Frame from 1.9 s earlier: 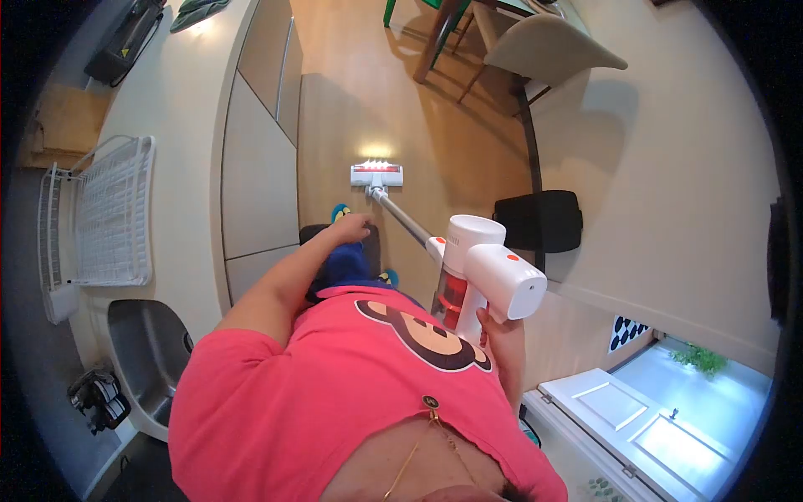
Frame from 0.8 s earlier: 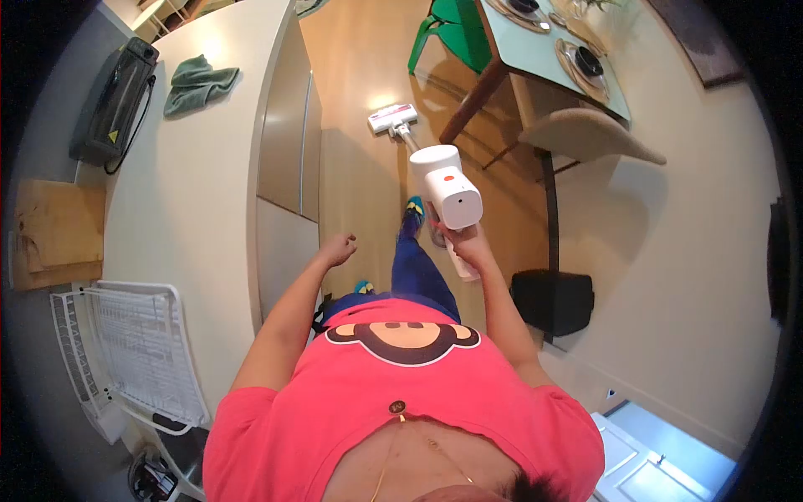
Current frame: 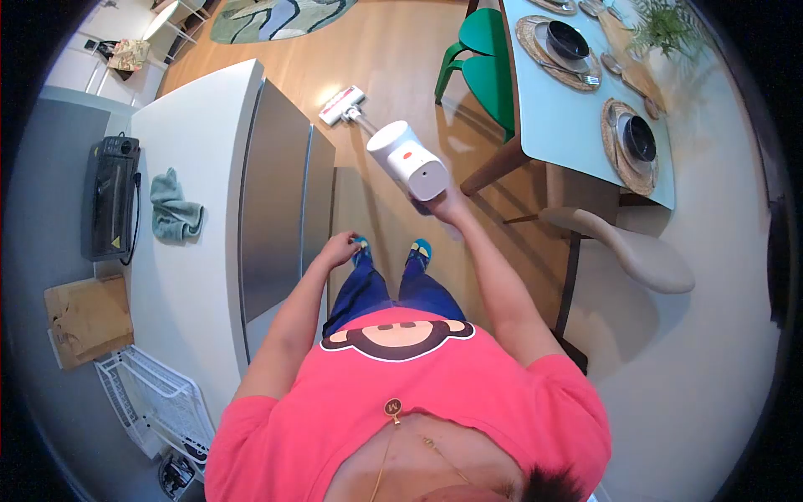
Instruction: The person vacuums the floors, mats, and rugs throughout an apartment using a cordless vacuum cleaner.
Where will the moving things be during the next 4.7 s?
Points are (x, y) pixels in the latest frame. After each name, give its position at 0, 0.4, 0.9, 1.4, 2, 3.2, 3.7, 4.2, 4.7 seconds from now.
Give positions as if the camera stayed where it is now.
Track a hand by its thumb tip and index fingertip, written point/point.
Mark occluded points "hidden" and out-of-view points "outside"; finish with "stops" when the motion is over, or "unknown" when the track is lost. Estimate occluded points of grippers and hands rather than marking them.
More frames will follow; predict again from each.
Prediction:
white cordless stick vacuum: (399, 153) (402, 195) (427, 217) (394, 89) (400, 105) (413, 211) (442, 144) (447, 249) (455, 282)
left hand: (361, 246)/(358, 237) (367, 201)/(372, 205) (411, 198)/(418, 204) (356, 126)/(355, 124) (357, 149)/(360, 148) (399, 179)/(402, 179) (358, 174)/(360, 175) (406, 217)/(414, 205) (438, 262)/(456, 243)
right hand: (420, 200)/(426, 184) (406, 253)/(425, 236) (374, 251)/(393, 247) (375, 128)/(386, 134) (375, 146)/(386, 154) (393, 234)/(397, 245) (409, 166)/(415, 172) (413, 301)/(426, 295) (428, 356)/(454, 331)

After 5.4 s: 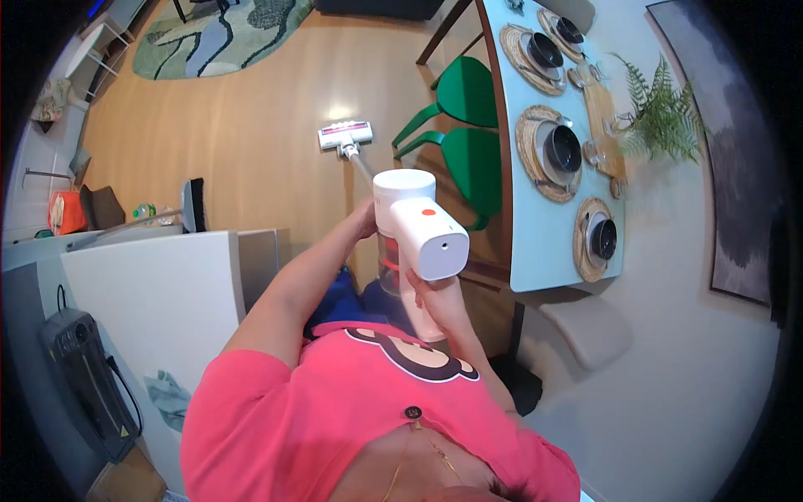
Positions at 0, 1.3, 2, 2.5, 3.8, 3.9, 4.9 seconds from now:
white cordless stick vacuum: (406, 210) outside outside outside (401, 8) (384, 4) (234, 14)
left hand: (389, 191)/(400, 196) (400, 0)/(402, 9) (415, 2)/(410, 12) outside (384, 16)/(401, 15) (366, 12)/(382, 10) (225, 28)/(236, 21)
right hand: (408, 272)/(415, 262) outside outside outside (447, 8)/(438, 1) (430, 4)/outside outside

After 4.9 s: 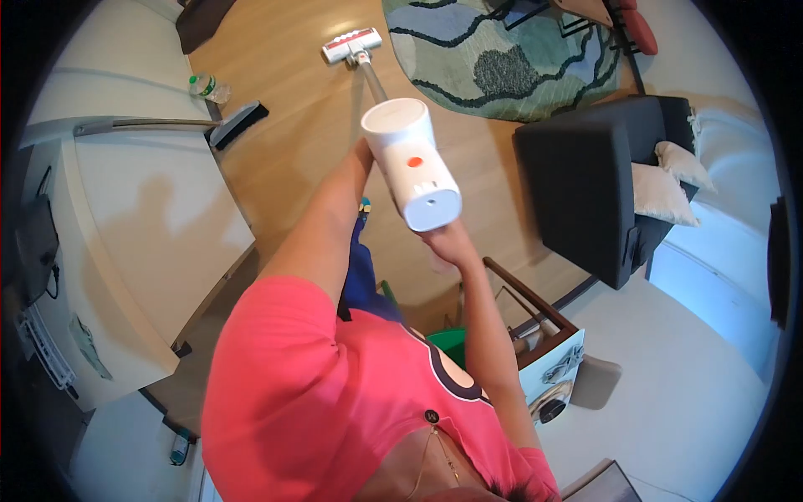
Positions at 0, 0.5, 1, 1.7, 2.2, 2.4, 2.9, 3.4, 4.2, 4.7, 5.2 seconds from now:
white cordless stick vacuum: (401, 139) (432, 188) (525, 263) (372, 183) (228, 193) (214, 199) (306, 184) (315, 201) (316, 224) (507, 183) (523, 114)
left hand: (390, 118)/(408, 125) (413, 151)/(427, 155) (507, 238)/(513, 231) (406, 168)/(397, 138) (230, 159)/(239, 127) (219, 166)/(226, 136) (296, 169)/(309, 139) (338, 167)/(354, 138) (345, 188)/(358, 173) (478, 144)/(486, 140) (488, 89)/(497, 97)
right hand: (412, 227)/(417, 200) (440, 274)/(444, 255) (553, 343)/(556, 327) (467, 260)/(444, 204) (300, 203)/(291, 179) (283, 201)/(269, 173) (407, 225)/(378, 173) (404, 264)/(372, 209) (408, 304)/(405, 267) (537, 299)/(553, 260) (555, 186)/(554, 175)

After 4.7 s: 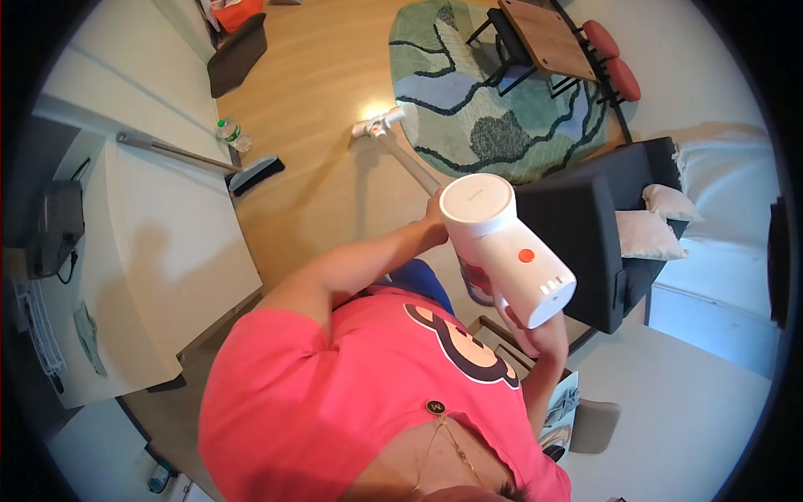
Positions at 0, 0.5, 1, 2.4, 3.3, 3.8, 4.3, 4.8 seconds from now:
white cordless stick vacuum: (483, 223) (496, 168) (449, 95) (411, 132) (289, 15) (269, 3) outside outside
left hand: (462, 198)/(469, 195) (470, 151)/(478, 158) (423, 97)/(431, 104) (398, 134)/(405, 140) (296, 27)/(305, 25) (280, 18)/(291, 13) (297, 13)/(306, 14) outside
right hand: (509, 308)/(519, 273) (521, 221)/(522, 213) (453, 101)/(455, 110) (411, 163)/(420, 155) (303, 11)/(309, 7) outside outside outside

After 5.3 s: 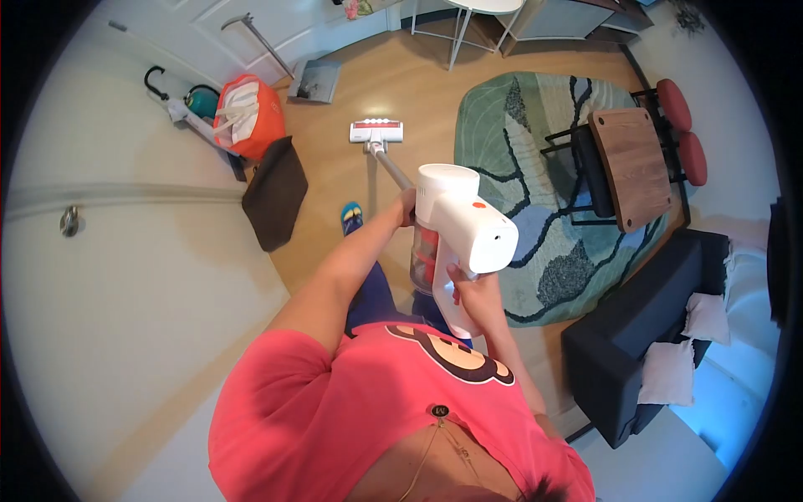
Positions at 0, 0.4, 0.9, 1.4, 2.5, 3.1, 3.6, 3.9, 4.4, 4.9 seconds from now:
white cordless stick vacuum: (448, 201) (386, 84) (393, 40) (387, 161) (369, 85) (363, 228) (422, 160) (439, 118) (473, 65) (507, 36)
left hand: (434, 188)/(445, 194) (344, 109)/(348, 122) (325, 108)/(327, 114) (326, 140)/(330, 144) (373, 102)/(369, 118) (386, 166)/(381, 158) (431, 141)/(434, 140) (445, 115)/(448, 120) (445, 67)/(447, 69) (418, 47)/(420, 52)
right hand: (452, 268)/(456, 268) (373, 130)/(382, 131) (391, 84)/(398, 79) (374, 224)/(393, 212) (317, 128)/(345, 130) (261, 264)/(284, 266) (340, 153)/(354, 161) (381, 96)/(393, 107) (421, 73)/(431, 85) (474, 44)/(487, 51)

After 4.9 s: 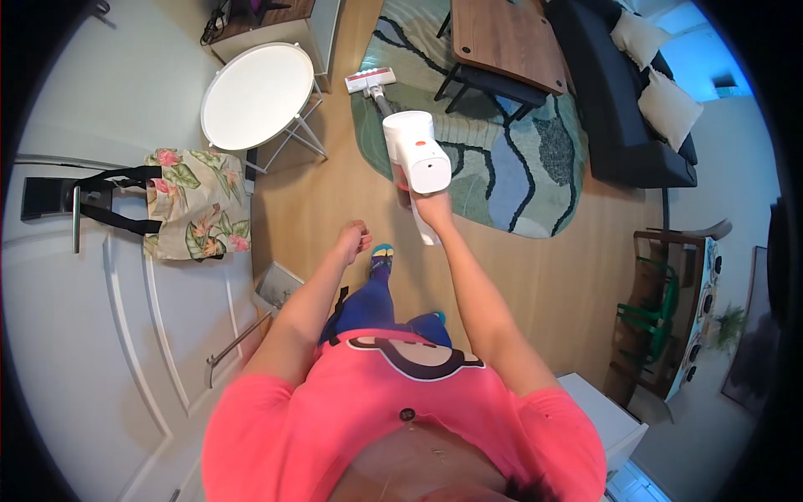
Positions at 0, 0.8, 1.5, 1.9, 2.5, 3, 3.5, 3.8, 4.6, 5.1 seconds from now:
white cordless stick vacuum: (410, 139) (484, 297) (467, 209) (435, 148) (436, 47) (444, 3) outside outside outside outside
left hand: (363, 226)/(366, 224) (421, 276)/(421, 271) (429, 253)/(429, 264) (431, 192)/(437, 204) (453, 82)/(444, 78) (450, 28)/(446, 28) outside outside outside outside
right hand: (411, 185)/(419, 173) (482, 353)/(493, 330) (457, 269)/(460, 274) (426, 202)/(427, 194) (426, 91)/(425, 84) (428, 30)/(429, 31) outside outside outside outside

